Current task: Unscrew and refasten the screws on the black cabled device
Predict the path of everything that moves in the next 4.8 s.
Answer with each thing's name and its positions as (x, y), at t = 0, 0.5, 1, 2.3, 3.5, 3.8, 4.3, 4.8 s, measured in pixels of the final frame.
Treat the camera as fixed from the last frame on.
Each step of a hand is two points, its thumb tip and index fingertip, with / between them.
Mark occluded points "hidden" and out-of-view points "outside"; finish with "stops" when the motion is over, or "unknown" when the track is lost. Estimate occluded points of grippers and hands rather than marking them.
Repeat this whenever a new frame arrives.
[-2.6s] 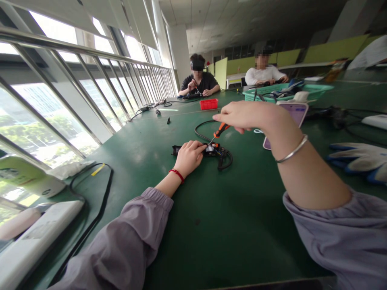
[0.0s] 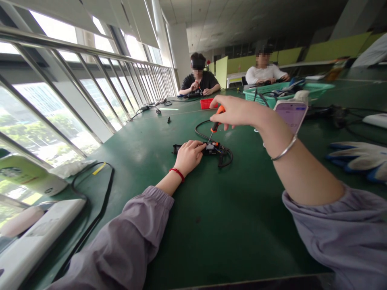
right hand: (210, 120)/(210, 113) (210, 115)/(215, 116) (209, 119)/(209, 107) (210, 116)/(213, 116) (206, 117)/(215, 114) (208, 111)/(214, 111) (210, 112)/(216, 109) (211, 115)/(214, 113)

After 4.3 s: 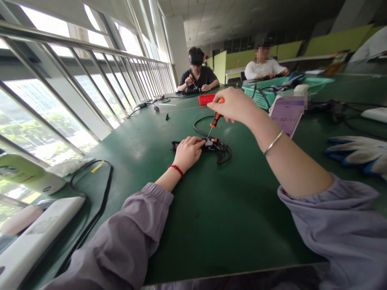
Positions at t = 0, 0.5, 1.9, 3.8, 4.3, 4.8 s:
orange and black screwdriver: (215, 119) (214, 119) (206, 124) hidden hidden (225, 159)
black cabled device: (201, 145) (201, 145) (200, 145) (117, 149) (194, 147) (190, 146)
left hand: (199, 148)/(205, 142) (199, 148)/(205, 142) (198, 146)/(197, 137) (121, 150)/(117, 147) (194, 153)/(192, 141) (180, 143)/(182, 139)
right hand: (208, 107)/(214, 104) (209, 110)/(212, 109) (196, 118)/(208, 120) unknown

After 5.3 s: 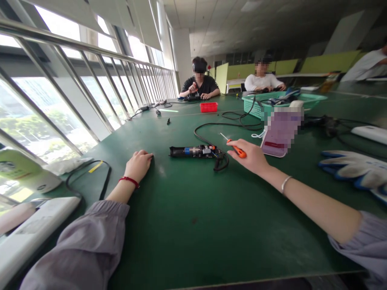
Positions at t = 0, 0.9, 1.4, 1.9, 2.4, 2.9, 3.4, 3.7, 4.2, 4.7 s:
orange and black screwdriver: (236, 148) (224, 162) (221, 167) (222, 168) (223, 168) (223, 167) (222, 166) (230, 156) (232, 152) (229, 154)
left hand: (150, 158)/(153, 156) (196, 168)/(199, 168) (195, 154)/(197, 156) (194, 161)/(197, 160) (193, 166)/(196, 167) (201, 157)/(203, 157) (202, 158)/(203, 159) (198, 160)/(198, 155) (195, 161)/(192, 149) (197, 163)/(192, 152)
right hand: (230, 152)/(228, 146) (217, 167)/(219, 162) (214, 173)/(216, 167) (216, 174)/(216, 168) (218, 173)/(217, 167) (217, 173)/(217, 168) (217, 170)/(216, 163) (224, 156)/(228, 156) (234, 154)/(237, 150) (232, 154)/(234, 152)

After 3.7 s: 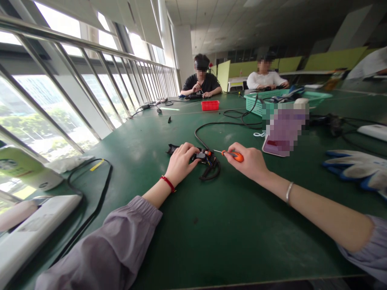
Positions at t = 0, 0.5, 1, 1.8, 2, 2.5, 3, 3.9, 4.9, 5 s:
orange and black screwdriver: (232, 155) (234, 151) (231, 153) (235, 155) (233, 146) (233, 155) (234, 153) (233, 154) (231, 151) (233, 158)
left hand: (199, 159)/(200, 154) (196, 160)/(194, 147) (198, 162)/(193, 151) stops
right hand: (226, 155)/(230, 155) (237, 153)/(239, 149) (235, 153)/(236, 151) (235, 148)/(236, 146) (233, 150)/(239, 138) (234, 150)/(235, 144) (233, 150)/(235, 146) (231, 156)/(237, 141) stops

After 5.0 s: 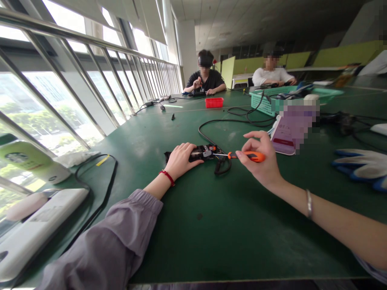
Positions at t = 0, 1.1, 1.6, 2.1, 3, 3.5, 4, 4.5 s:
orange and black screwdriver: (238, 155) (229, 175) (221, 178) (221, 177) (236, 147) (230, 155) stops
black cabled device: (195, 154) (191, 153) (129, 153) (127, 152) (208, 155) (201, 151) stops
left hand: (204, 161)/(196, 150) (195, 158)/(191, 150) (141, 148)/(134, 149) (135, 151)/(129, 145) (210, 160)/(211, 147) (155, 147)/(156, 144) (155, 148)/(155, 150) (155, 154)/(157, 153)
right hand: (237, 153)/(245, 140) (224, 182)/(220, 179) (222, 187)/(216, 186) (221, 188)/(216, 185) (234, 156)/(227, 148) (229, 164)/(223, 153) stops

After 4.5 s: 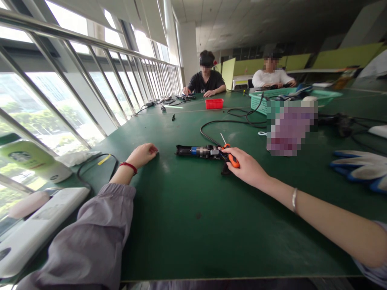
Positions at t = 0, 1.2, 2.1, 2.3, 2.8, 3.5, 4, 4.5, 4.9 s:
orange and black screwdriver: (230, 155) (224, 160) (223, 161) (223, 161) (223, 161) (223, 161) (224, 159) (239, 146) (239, 143)
left hand: (156, 154)/(157, 153) (196, 154)/(199, 157) (191, 149)/(190, 145) (194, 153)/(191, 153) (207, 160)/(211, 156) (209, 162)/(212, 159) (207, 164)/(208, 159) (204, 156)/(200, 146) (205, 158)/(203, 147)
right hand: (229, 164)/(222, 154) (222, 173)/(215, 161) (222, 173)/(214, 161) (222, 173)/(215, 161) (223, 172)/(214, 161) (223, 172)/(213, 161) (225, 168)/(222, 155) (242, 147)/(245, 141) (242, 145)/(246, 140)

